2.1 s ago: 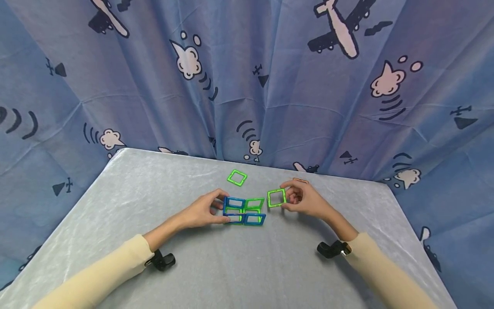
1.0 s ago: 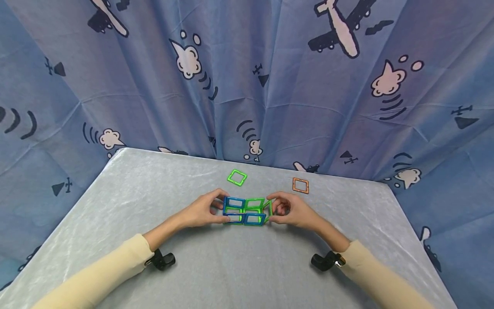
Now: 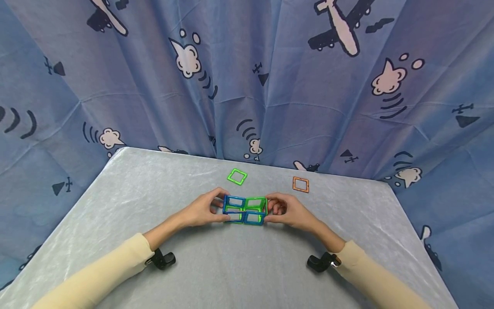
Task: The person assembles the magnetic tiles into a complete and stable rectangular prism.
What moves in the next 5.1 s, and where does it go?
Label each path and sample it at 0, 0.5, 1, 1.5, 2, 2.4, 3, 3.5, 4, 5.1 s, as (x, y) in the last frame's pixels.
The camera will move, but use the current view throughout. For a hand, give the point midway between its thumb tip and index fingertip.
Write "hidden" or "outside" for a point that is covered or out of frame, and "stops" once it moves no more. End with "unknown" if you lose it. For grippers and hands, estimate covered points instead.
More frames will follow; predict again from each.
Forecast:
right hand: (272, 209) (272, 210) (271, 210) (270, 211) (270, 213) (270, 213) (269, 215) (269, 216) (283, 206) (313, 182)

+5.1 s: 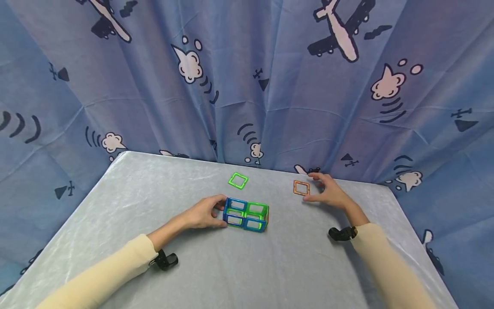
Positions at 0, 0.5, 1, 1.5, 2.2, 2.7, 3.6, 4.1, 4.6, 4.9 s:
orange square magnetic tile: (301, 188) (301, 188) (300, 191) (289, 199) (270, 202) (258, 207) stops
left hand: (237, 214) (237, 214) (238, 214) (237, 213) (237, 213) (237, 213) (237, 213) (235, 202) (239, 182) (242, 177)
right hand: (314, 186) (311, 189) (311, 193) (299, 201) (280, 204) (269, 210) stops

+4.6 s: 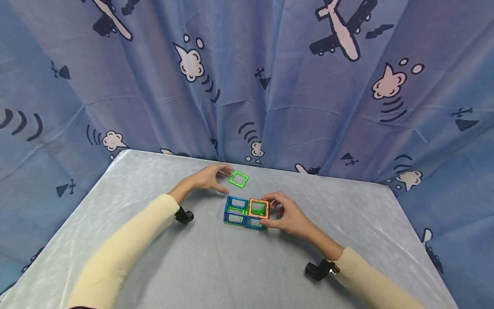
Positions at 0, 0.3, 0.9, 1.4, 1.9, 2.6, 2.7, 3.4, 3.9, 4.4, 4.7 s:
green square magnetic tile: (239, 179) (239, 179) (239, 179) (235, 177) (222, 180) (220, 193) (225, 196) (238, 206) stops
left hand: (239, 181) (243, 176) (247, 178) (244, 177) (230, 181) (229, 193) (233, 196) (246, 206) (246, 206) (247, 206) (241, 205)

